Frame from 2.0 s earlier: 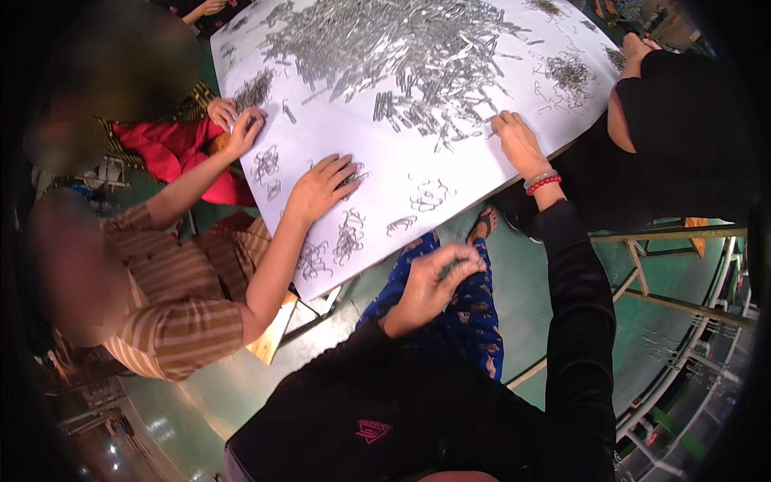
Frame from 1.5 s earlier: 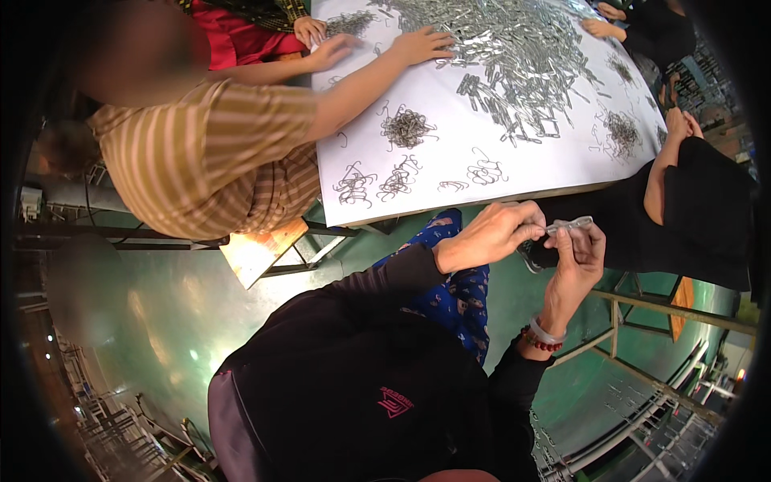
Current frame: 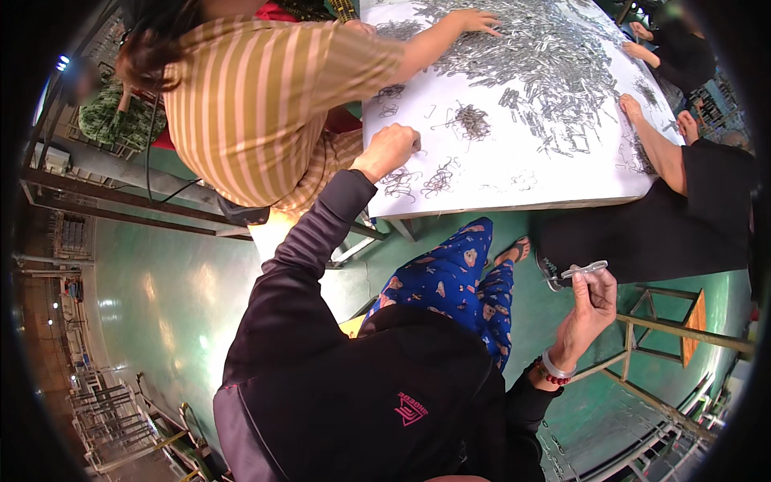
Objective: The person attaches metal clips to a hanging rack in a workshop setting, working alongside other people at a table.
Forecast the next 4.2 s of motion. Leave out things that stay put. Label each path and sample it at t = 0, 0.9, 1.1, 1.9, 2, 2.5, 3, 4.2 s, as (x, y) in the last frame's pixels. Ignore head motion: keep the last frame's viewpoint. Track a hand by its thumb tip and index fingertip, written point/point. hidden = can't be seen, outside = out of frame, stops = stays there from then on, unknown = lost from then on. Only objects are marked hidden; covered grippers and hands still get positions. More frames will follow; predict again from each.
chain of metal clips and wire hooks: (564, 275) (560, 265) (565, 259) hidden hidden hidden (593, 247) (574, 253)
left hand: (414, 150)/(412, 146) (471, 82)/(464, 80) (557, 170)/(560, 169) (574, 222)/(577, 227) (570, 213)/(575, 216) (551, 208)/(551, 210) (578, 246)/(578, 241) (465, 133)/(458, 131)
right hand: (578, 274)/(593, 266) (565, 266)/(579, 259) (562, 263)/(574, 257) (593, 211)/(598, 199) (581, 157)/(582, 144) (545, 137)/(545, 136) (603, 244)/(611, 232) (597, 248)/(608, 238)

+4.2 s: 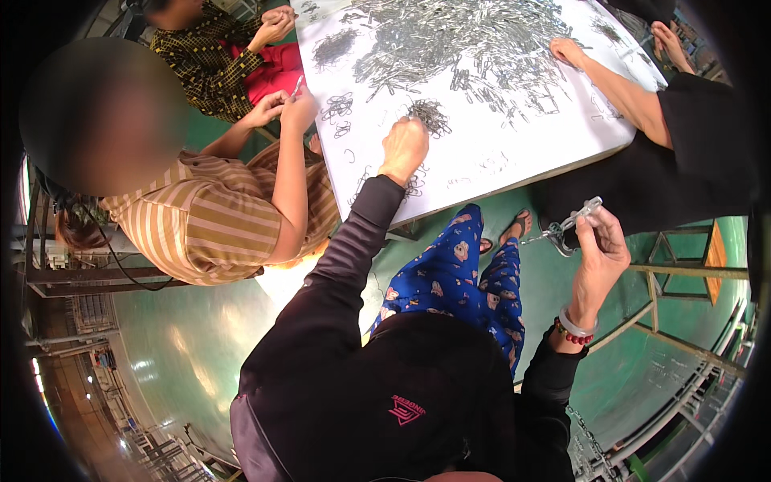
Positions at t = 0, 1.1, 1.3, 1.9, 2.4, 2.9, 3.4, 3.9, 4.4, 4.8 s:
chain of metal clips and wire hooks: (557, 229) (568, 211) (559, 221) (573, 210) (580, 225) (554, 232) (558, 244) (553, 259) (557, 259) (563, 249)
left hand: (423, 129)/(416, 128) (549, 206)/(551, 202) (549, 217)/(549, 214) (561, 212)/(560, 207) (560, 225)/(559, 219) (440, 143)/(431, 140) (408, 77)/(410, 82) (485, 132)/(485, 133) (438, 138)/(426, 137) (418, 95)/(419, 92)
right hand: (581, 218)/(591, 204) (587, 191)/(584, 185) (533, 122)/(534, 119) (579, 184)/(582, 175) (596, 222)/(606, 217) (565, 232)/(574, 225) (577, 242)/(586, 235) (579, 259)/(588, 252) (577, 260)/(587, 253) (580, 252)/(591, 246)

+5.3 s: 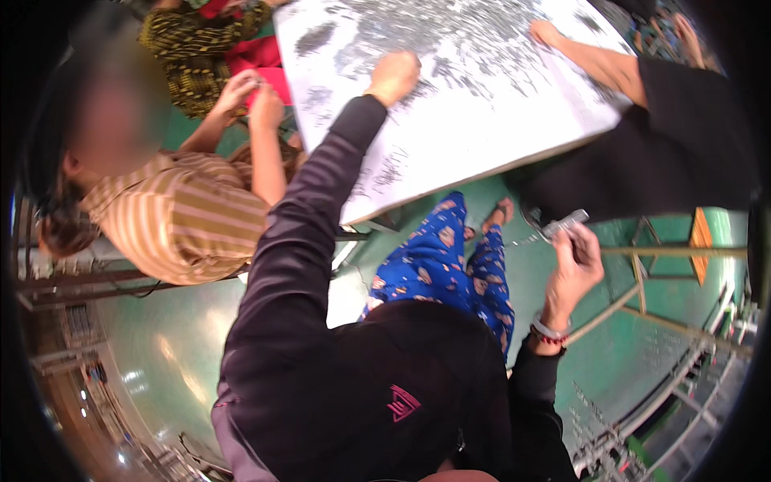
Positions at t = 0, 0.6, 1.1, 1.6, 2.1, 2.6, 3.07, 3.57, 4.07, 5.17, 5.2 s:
chain of metal clips and wire hooks: (545, 233) (553, 211) (552, 222) (557, 211) (555, 199) (556, 209) (537, 196) (552, 188) (550, 208) (560, 200) (561, 199)
left hand: (411, 68)/(409, 67) (547, 213)/(547, 204) (554, 230)/(557, 221) (555, 218)/(556, 212) (550, 207)/(549, 201) (396, 121)/(400, 112) (470, 139)/(471, 137) (552, 177)/(552, 172) (552, 206)/(551, 202) (550, 207)/(545, 203) (549, 208)/(544, 203)
right hand: (559, 230)/(568, 223) (535, 227)/(545, 220) (518, 130)/(513, 118) (518, 123)/(523, 115) (565, 176)/(571, 166) (577, 195)/(578, 180) (556, 186)/(557, 177) (547, 198)/(551, 187) (529, 140)/(526, 131) (570, 190)/(575, 184) (570, 191)/(576, 185)

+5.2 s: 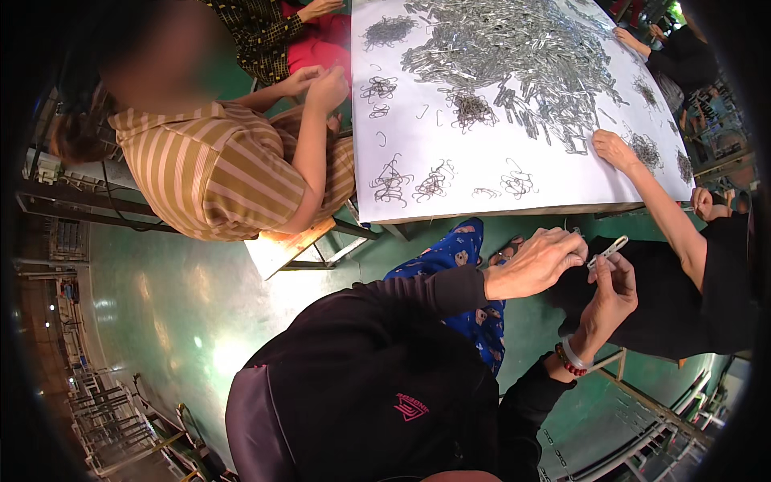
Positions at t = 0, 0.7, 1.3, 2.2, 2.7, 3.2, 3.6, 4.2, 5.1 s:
chain of metal clips and wire hooks: (592, 261) (580, 267) (582, 279) (587, 277) (593, 276) (588, 264) (612, 241) (615, 236) (601, 246)
left hand: (579, 267)/(576, 260) (448, 106)/(447, 106) (515, 172)/(517, 167) (558, 170)/(562, 163) (614, 261)/(616, 252) (606, 248)/(605, 246) (614, 233)/(611, 235) (626, 220)/(626, 222) (593, 258)/(595, 255)
right hand: (602, 257)/(608, 253) (592, 266)/(603, 262) (605, 276)/(614, 271) (604, 274)/(618, 266) (594, 275)/(605, 270) (580, 274)/(583, 272) (607, 245)/(611, 240) (611, 244)/(615, 237) (607, 229)/(609, 224)

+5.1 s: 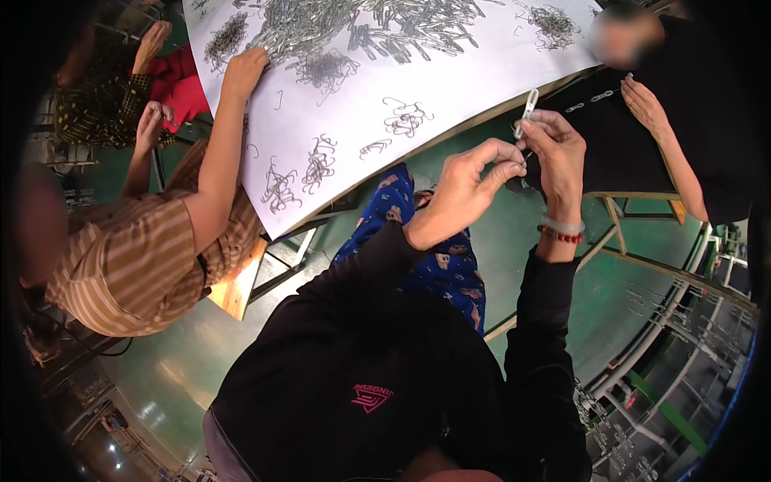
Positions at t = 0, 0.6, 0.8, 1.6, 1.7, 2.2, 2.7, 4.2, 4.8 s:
chain of metal clips and wire hooks: (522, 147) (535, 161) (521, 185) (506, 150) (511, 146) (526, 143) (572, 198) outside outside
left hand: (515, 167)/(517, 161) (486, 174)/(479, 143) (334, 96)/(327, 98) (457, 92)/(464, 93) (529, 122)/(532, 121) (585, 149)/(583, 141) (730, 318)/(742, 312) (427, 220)/(429, 222) (430, 227)/(433, 228)
right hand: (523, 123)/(525, 116) (527, 162)/(537, 154) (526, 178)/(538, 172) (527, 162)/(537, 146) (533, 163)/(542, 145) (560, 174)/(574, 154) (713, 328)/(721, 321) unknown

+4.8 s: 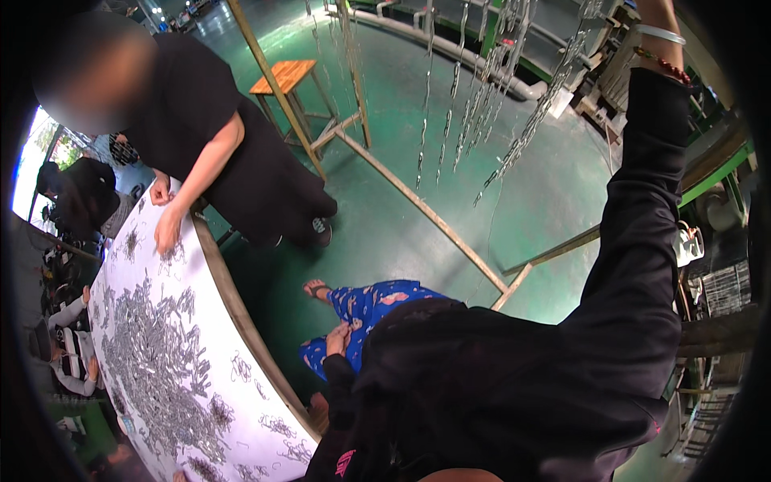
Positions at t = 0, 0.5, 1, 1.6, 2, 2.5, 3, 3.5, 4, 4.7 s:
chain of metal clips and wire hooks: (540, 108) (540, 108) (540, 108) (540, 108) (540, 108) (540, 108) (540, 108) (540, 108) (540, 108) (525, 124)
slotted metal clip: hidden hidden hidden (201, 344) (202, 342) (242, 312) (325, 252) (438, 222) (484, 211) (492, 203)
left hand: (345, 325)/(347, 321) (331, 311)/(331, 319) (229, 406)/(231, 409) (216, 432)/(215, 431) (198, 366)/(199, 365) (201, 340)/(202, 336) (313, 242)/(314, 237) (441, 209)/(442, 206) (479, 211)/(478, 208) (485, 205)/(485, 202)

